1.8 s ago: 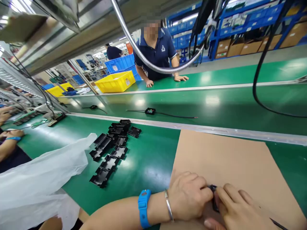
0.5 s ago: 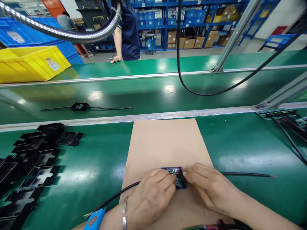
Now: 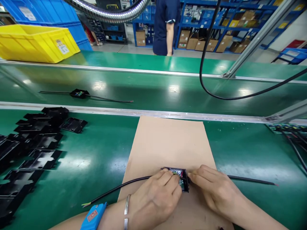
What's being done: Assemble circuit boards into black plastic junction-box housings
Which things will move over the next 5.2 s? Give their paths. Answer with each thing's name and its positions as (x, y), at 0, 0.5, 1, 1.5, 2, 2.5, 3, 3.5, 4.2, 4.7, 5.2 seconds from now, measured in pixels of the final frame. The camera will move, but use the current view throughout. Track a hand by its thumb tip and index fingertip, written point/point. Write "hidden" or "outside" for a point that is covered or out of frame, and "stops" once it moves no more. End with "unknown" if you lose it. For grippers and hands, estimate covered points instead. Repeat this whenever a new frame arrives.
black junction box with circuit board and cables: (177, 180) (180, 179) (179, 179) (178, 180) (178, 174) (176, 172) (177, 173) (174, 172) (166, 174) (169, 173) (160, 96)
left hand: (176, 194)/(178, 187) (170, 193)/(183, 180) (171, 195)/(183, 179) (172, 194)/(180, 189) (176, 183)/(179, 175) (169, 176)/(175, 169) (176, 184)/(178, 166) (173, 195)/(182, 175) (157, 175)/(160, 174) (151, 177)/(153, 172) (141, 130)/(144, 122)
right hand: (202, 180)/(188, 181) (195, 184)/(190, 184) (197, 183)/(191, 185) (198, 179)/(188, 177) (189, 179)/(186, 172) (184, 175)/(182, 170) (190, 182)/(185, 168) (193, 174)/(186, 175) (166, 188)/(164, 173) unknown

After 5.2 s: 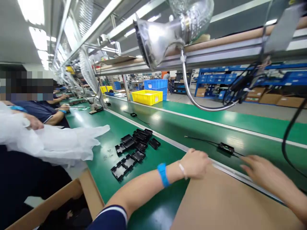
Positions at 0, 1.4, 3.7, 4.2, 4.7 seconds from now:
black plastic housing: hidden (144, 183) outside stops
black plastic housing: hidden hidden (203, 196) (208, 208) (214, 208)
left hand: (206, 169)/(209, 164) (146, 179)/(150, 179) (219, 213)/(201, 176) (196, 176)/(214, 215) (217, 195)/(204, 171)

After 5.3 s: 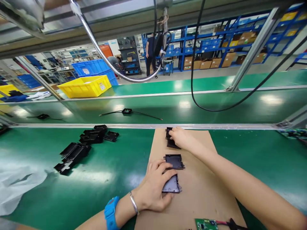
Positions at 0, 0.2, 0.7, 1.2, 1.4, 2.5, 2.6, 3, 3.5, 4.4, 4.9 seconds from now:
green circuit board with cables: (206, 224) (206, 224) (203, 211) (199, 198) (197, 192) (187, 198) (187, 199) (186, 197) (187, 197) (191, 191) (194, 203)
black plastic housing: (170, 183) (184, 189) (197, 201) (197, 201) (197, 201) (190, 198) (190, 199) (187, 198) (188, 198) (189, 191) (194, 205)
black plastic housing: (173, 143) (175, 154) (180, 157) stops
black plastic housing: (170, 133) (171, 142) (177, 144) stops
left hand: (170, 199)/(178, 174) (186, 203)/(190, 182) outside/(206, 208) (202, 199)/(196, 197) (201, 204)/(190, 188) (185, 211)/(187, 191) (185, 212)/(187, 192) (185, 211)/(188, 189) (185, 213)/(189, 188) (176, 199)/(180, 190) (180, 196)/(184, 200)
right hand: (172, 139)/(172, 139) (172, 147)/(173, 146) unknown

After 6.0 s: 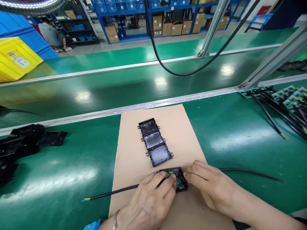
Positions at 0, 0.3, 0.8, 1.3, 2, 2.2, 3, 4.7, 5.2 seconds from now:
green circuit board with cables: (175, 180) (175, 180) (174, 175) (175, 181) (172, 176) (176, 178) (177, 183) (121, 90) (121, 90)
black plastic housing: (175, 180) (175, 180) (174, 176) (175, 181) (172, 176) (176, 179) (177, 183) (121, 91) (121, 91)
left hand: (169, 196)/(177, 185) (171, 194)/(177, 184) (176, 191)/(183, 177) (169, 197)/(180, 180) (173, 196)/(181, 176) (168, 196)/(182, 177) (147, 189)/(158, 178) (95, 120)/(97, 111) (1, 132)/(5, 134)
right hand: (198, 180)/(189, 188) (199, 178)/(189, 186) (196, 186)/(191, 189) (195, 180)/(187, 178) (191, 185)/(189, 186) (194, 178)/(186, 173) (198, 181)/(191, 174) unknown

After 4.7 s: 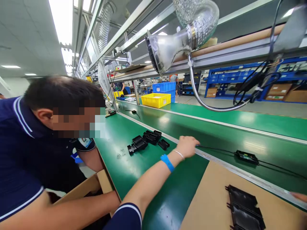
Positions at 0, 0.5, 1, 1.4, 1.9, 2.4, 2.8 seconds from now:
black plastic housing: (248, 222) (248, 222) (248, 222) outside outside stops
black plastic housing: (245, 206) (245, 206) (245, 206) (241, 214) (255, 210) stops
black plastic housing: (241, 195) (241, 195) (241, 195) (236, 193) (252, 190) stops
black plastic housing: hidden (158, 127) (202, 182) outside outside outside outside
black plastic housing: hidden hidden (183, 188) outside outside outside outside
left hand: (193, 149)/(197, 144) (163, 130)/(160, 130) (199, 181)/(195, 185) outside unknown

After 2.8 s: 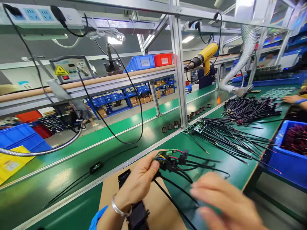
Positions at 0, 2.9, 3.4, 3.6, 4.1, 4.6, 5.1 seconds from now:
bunch of circuit boards with cables: (169, 161) hidden hidden hidden (173, 219) stops
green circuit board with cables: hidden hidden hidden hidden (144, 181) (124, 198) (128, 196)

